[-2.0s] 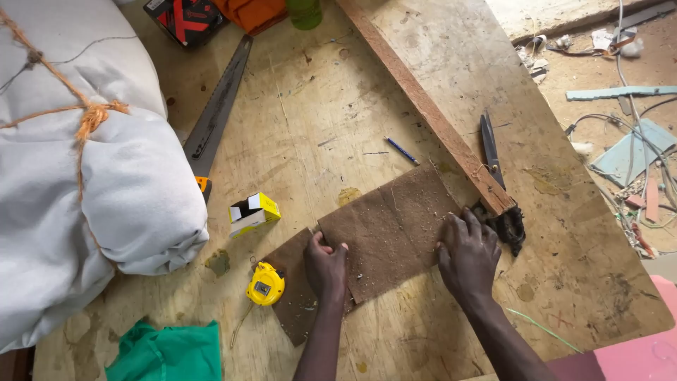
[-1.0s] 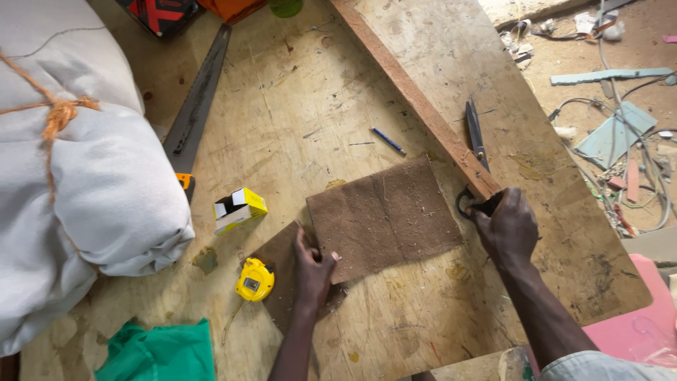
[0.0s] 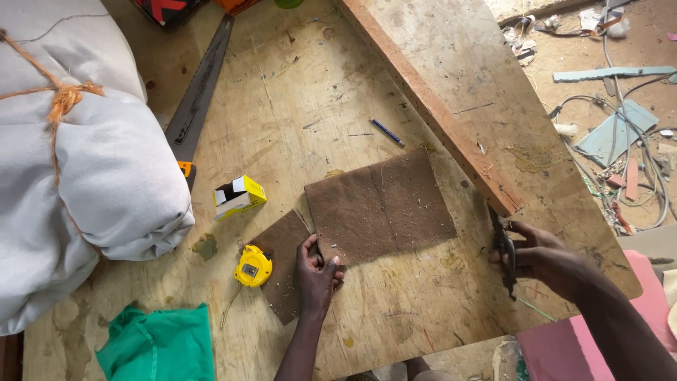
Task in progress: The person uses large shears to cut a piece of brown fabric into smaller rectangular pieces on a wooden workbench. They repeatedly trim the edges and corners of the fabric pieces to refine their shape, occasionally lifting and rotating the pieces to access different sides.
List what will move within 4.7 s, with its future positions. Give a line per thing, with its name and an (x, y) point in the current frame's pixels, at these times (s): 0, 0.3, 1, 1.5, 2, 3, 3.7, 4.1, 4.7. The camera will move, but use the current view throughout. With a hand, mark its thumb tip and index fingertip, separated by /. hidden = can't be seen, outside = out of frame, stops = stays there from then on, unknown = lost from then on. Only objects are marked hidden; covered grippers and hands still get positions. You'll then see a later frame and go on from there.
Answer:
large black-handled shears: (502, 246) (528, 260) (462, 320) (455, 329) (451, 311) (427, 311) (419, 302) (415, 299) (411, 297)
long wooden plank: (428, 106) (438, 105) (452, 113) stops
left hand: (335, 257)/(318, 237) (334, 256)/(316, 236) (388, 269)/(384, 248) (389, 247)/(384, 244) (386, 249)/(383, 239) (386, 247)/(381, 240) (386, 248)/(386, 247) (384, 249)/(385, 247) (378, 248)/(383, 247)
right hand: (503, 258)/(493, 226) (518, 277)/(520, 253) (486, 363)/(464, 343) (488, 350)/(463, 364) (479, 309)/(452, 330) (433, 343)/(424, 329) (421, 327)/(415, 314) (417, 322)/(410, 313) (410, 324)/(410, 309)

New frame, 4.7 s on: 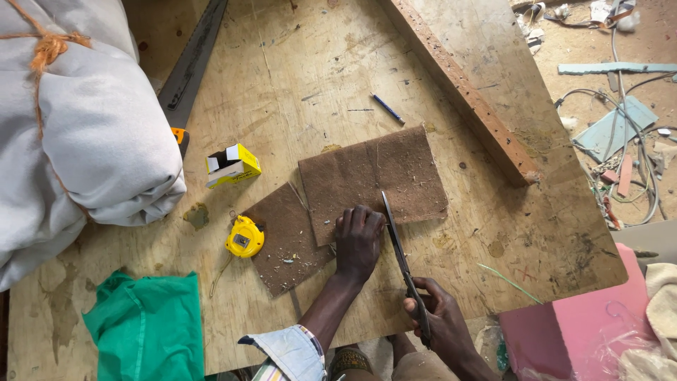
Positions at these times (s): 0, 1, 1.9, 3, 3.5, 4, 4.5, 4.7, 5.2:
large black-handled shears: (405, 271) (404, 259) (399, 241) (397, 234) (396, 227) (393, 220) (395, 220) (390, 212) (391, 212)
left hand: (374, 223)/(380, 223) (375, 221)/(378, 217) (373, 223)/(376, 225) (370, 230)/(377, 230) (374, 230)/(378, 231) (372, 235)/(378, 239) stops
right hand: (403, 298)/(403, 285) (404, 284)/(402, 277) (396, 263)/(397, 254) (398, 257)/(396, 251) (400, 248)/(394, 247) (391, 237)/(390, 235) (393, 239)/(392, 233) (390, 230)/(388, 227) (393, 227)/(388, 227)

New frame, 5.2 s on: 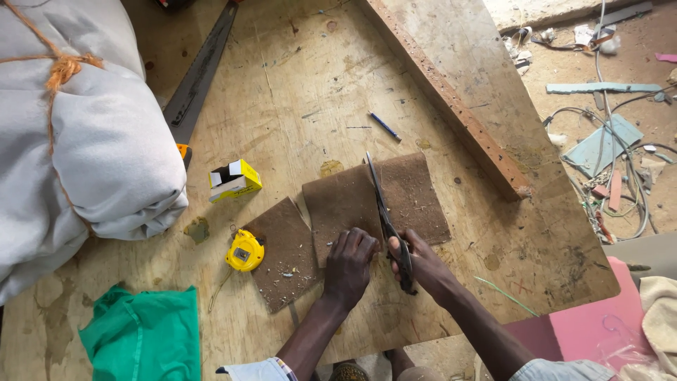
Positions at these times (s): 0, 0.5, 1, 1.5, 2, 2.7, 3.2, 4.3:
large black-handled shears: (388, 225) (388, 223) (388, 219) (386, 211) (386, 208) (416, 192) (428, 194) (423, 199)
folded brown fabric piece: (368, 210) (367, 209) (363, 210) (345, 211) (339, 211) (298, 202) (285, 230) (274, 250)
left hand: (376, 247)/(374, 252) (376, 250)/(373, 254) (373, 252)/(371, 256) (372, 252)/(369, 258) (361, 244)/(361, 249) (267, 206)/(264, 207) (243, 254)/(237, 251) (262, 267)/(256, 256)
right hand: (390, 240)/(385, 240) (387, 240)/(388, 237) (387, 234)/(386, 232) (385, 227)/(386, 225) (386, 224)/(384, 224) (409, 231)/(423, 206) (435, 238)/(448, 206) (332, 247)/(317, 211)

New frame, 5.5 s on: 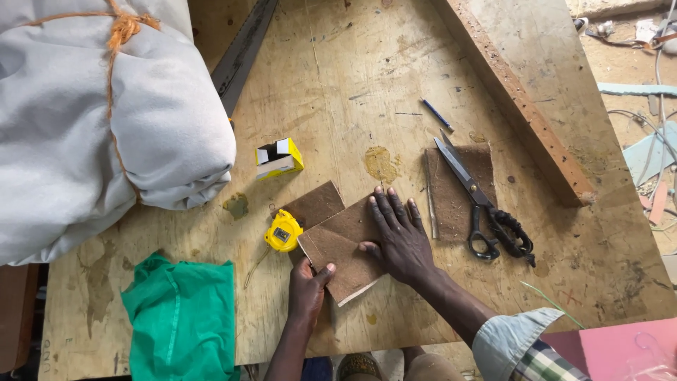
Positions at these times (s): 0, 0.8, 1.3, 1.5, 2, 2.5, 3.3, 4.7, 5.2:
folded brown fabric piece: (345, 248) (352, 248) (358, 247) (357, 248) (349, 250) (350, 250) (381, 261) (377, 256) (374, 253)
left hand: (334, 264)/(328, 251) (324, 260)/(319, 265) (313, 257)/(317, 243) (312, 256)/(313, 250) (254, 253)/(257, 255) (305, 269)/(299, 261) (346, 269)/(332, 259) (318, 246)/(315, 223) (376, 259)/(349, 222)
right hand: (358, 245)/(372, 197) (368, 211)/(370, 219) (447, 131)/(394, 147) (384, 207)/(386, 190) (387, 235)/(386, 209) (395, 231)/(399, 198) (417, 254)/(422, 239) (411, 241)/(407, 211) (390, 257)/(391, 257)

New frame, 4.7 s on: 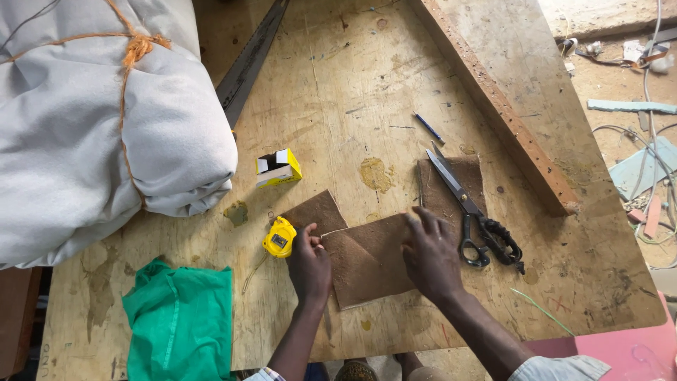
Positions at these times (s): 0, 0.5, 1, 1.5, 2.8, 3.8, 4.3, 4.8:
folded brown fabric piece: (372, 260) (370, 256) (370, 256) (376, 258) (376, 259) (381, 255) (366, 242) (357, 216)
yellow tape measure: (280, 238) (280, 238) (280, 238) (280, 238) (227, 222) (235, 224) stops
left hand: (315, 249)/(314, 227) (371, 262)/(346, 225) (371, 261)/(347, 225) (370, 262)/(346, 225) (270, 231)/(263, 204) (406, 211)/(405, 211) (380, 196)/(373, 196) (404, 212)/(407, 189)
right hand: (405, 245)/(401, 216) (385, 260)/(386, 260) (387, 261)/(384, 262) (422, 204)/(424, 209) (416, 250)/(414, 245) (398, 237)/(404, 241) (404, 256)/(408, 275) (445, 240)/(448, 223)

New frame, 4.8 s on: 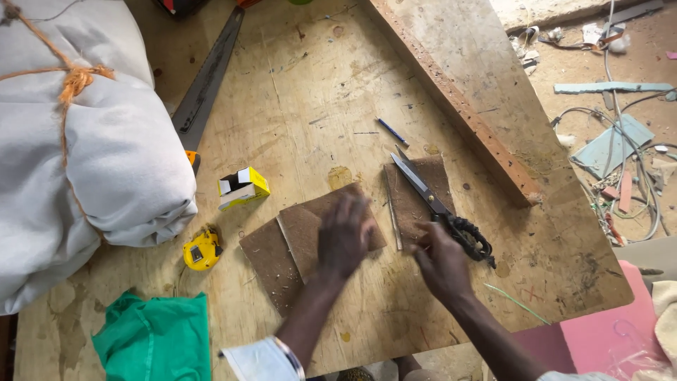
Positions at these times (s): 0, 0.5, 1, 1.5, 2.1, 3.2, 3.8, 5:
left hand: (369, 222)/(369, 199) (374, 262)/(383, 262) (309, 273)/(295, 265) (310, 270)/(306, 280) (311, 282)/(300, 268) (310, 287)/(310, 283) (327, 229)/(303, 203) (382, 283)/(374, 268)
right hand: (413, 246)/(415, 228) (450, 255)/(461, 224) (404, 256)/(406, 233) (384, 248)/(377, 233) (381, 244)/(375, 234) (386, 242)/(378, 233) (319, 233)/(329, 193) (455, 258)/(463, 224)

